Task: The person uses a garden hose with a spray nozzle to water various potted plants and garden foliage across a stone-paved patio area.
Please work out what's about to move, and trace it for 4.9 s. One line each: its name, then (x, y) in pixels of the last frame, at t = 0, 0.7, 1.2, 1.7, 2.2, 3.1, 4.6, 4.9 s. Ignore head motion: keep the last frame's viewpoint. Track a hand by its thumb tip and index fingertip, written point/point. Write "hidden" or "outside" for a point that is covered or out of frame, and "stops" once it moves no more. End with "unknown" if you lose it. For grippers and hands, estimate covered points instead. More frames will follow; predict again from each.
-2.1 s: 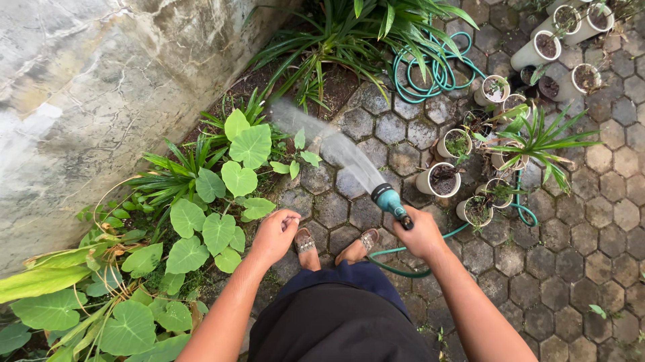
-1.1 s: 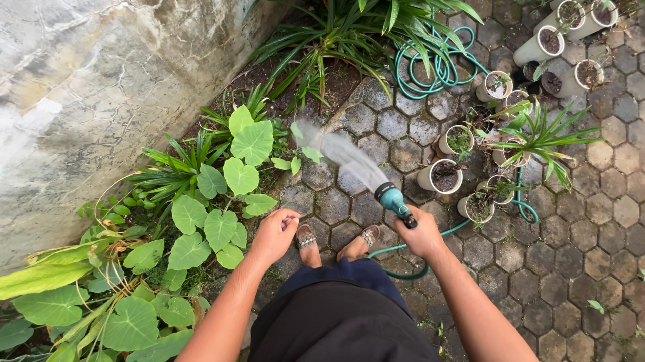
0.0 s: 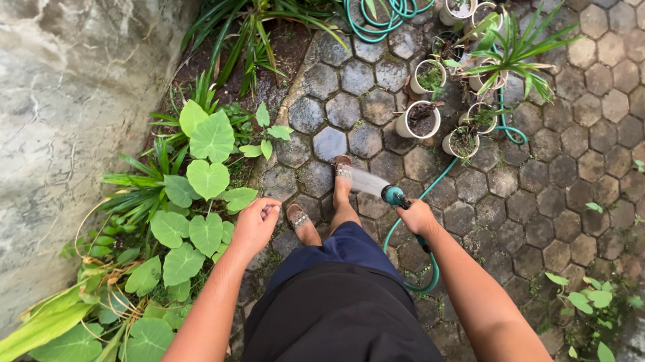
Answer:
teal garden hose with spray nozzle: (395, 197) (438, 137) outside outside outside outside (322, 2) outside
left hand: (278, 209)/(278, 205) (311, 165)/(311, 162) (403, 90)/(401, 84) (459, 47)/outside outside outside/(352, 8) (343, 16)/(343, 29) outside/(354, 12)
right hand: (398, 210)/(404, 212) (438, 156)/(444, 160) (504, 14)/(506, 20) outside outside (452, 60)/(446, 57) (437, 77)/(432, 73) (437, 79)/(432, 75)

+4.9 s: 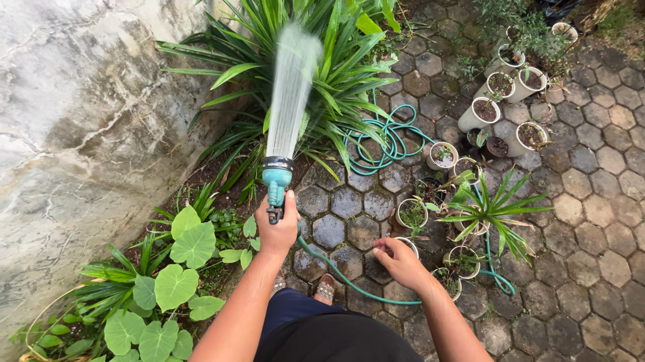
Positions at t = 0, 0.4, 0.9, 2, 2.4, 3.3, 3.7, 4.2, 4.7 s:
teal garden hose with spray nozzle: (277, 181) (256, 187) (236, 193) (263, 172) (278, 178) (231, 206) (237, 214) (249, 212) (235, 222)
left hand: (291, 194)/(292, 200) (274, 196)/(276, 205) (253, 200)/(256, 207) (282, 182)/(284, 190) (293, 191)/(292, 198) (245, 212)/(250, 223) (250, 220)/(251, 231) (259, 220)/(259, 231) (247, 221)/(252, 232)
right hand: (375, 252)/(374, 245) (375, 254)/(375, 248) (371, 254)/(372, 248) (378, 264)/(379, 258) (374, 262)/(373, 257) (374, 260)/(371, 255) (373, 261)/(371, 256) (375, 266)/(374, 261) (370, 267)/(369, 260)

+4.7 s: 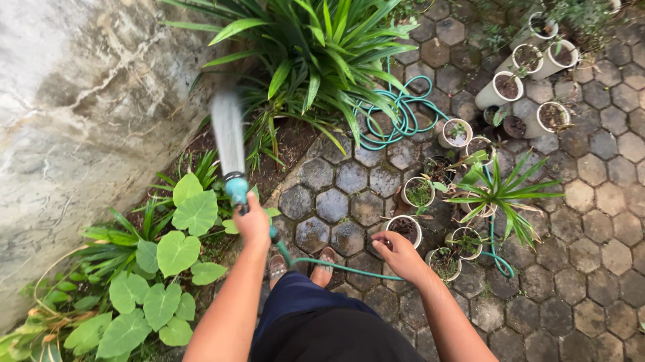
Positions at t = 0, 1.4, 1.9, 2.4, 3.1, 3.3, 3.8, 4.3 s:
teal garden hose with spray nozzle: (238, 192) (295, 197) (298, 209) (305, 216) (282, 234) stops
left hand: (250, 192)/(255, 203) (251, 248)/(256, 242) (222, 263)/(228, 259) (221, 272)/(229, 267) (215, 276)/(223, 271) stops
right hand: (376, 245)/(374, 239) (316, 224)/(314, 235) (316, 240)/(317, 247) (318, 257)/(316, 247) (303, 267)/(304, 270) (301, 265)/(303, 273) (302, 265)/(301, 270) (301, 268)/(301, 266)

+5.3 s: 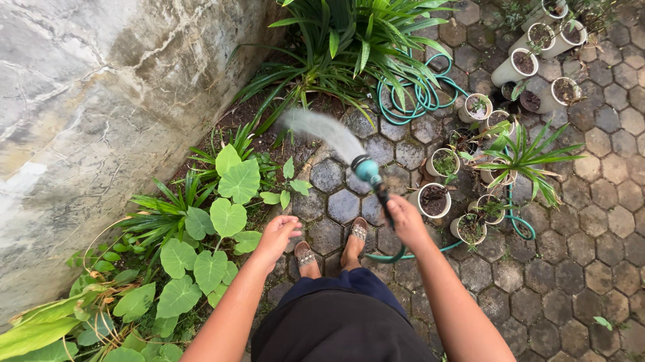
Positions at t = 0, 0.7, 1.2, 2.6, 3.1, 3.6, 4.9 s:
teal garden hose with spray nozzle: (368, 172) (390, 171) (377, 179) (357, 272) (371, 271) (383, 272) (537, 227)
left hand: (294, 221)/(298, 219) (290, 223)/(294, 220) (292, 223)/(295, 222) (297, 242)/(299, 241) (307, 263)/(306, 257) (317, 261)/(316, 256) (544, 272)/(543, 250)
right hand: (386, 203)/(380, 201) (409, 197)/(397, 206) (399, 202)/(393, 217) (380, 272)/(383, 292) (395, 272)/(391, 293) (410, 272)/(404, 293) (528, 273)/(528, 247)

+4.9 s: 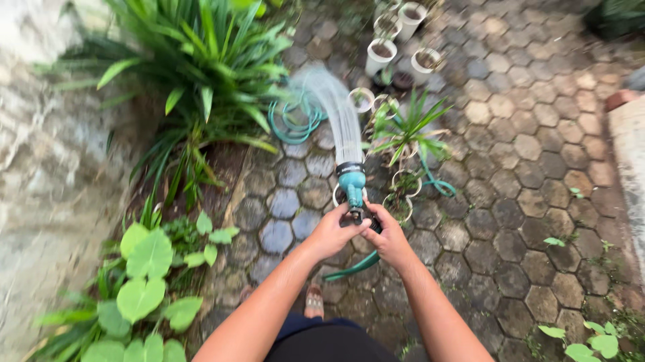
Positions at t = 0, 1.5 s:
teal garden hose with spray nozzle: (353, 187) (375, 213)
left hand: (367, 224)/(368, 205) (368, 258)/(380, 236)
right hand: (360, 231)/(361, 208) (360, 262)/(374, 233)

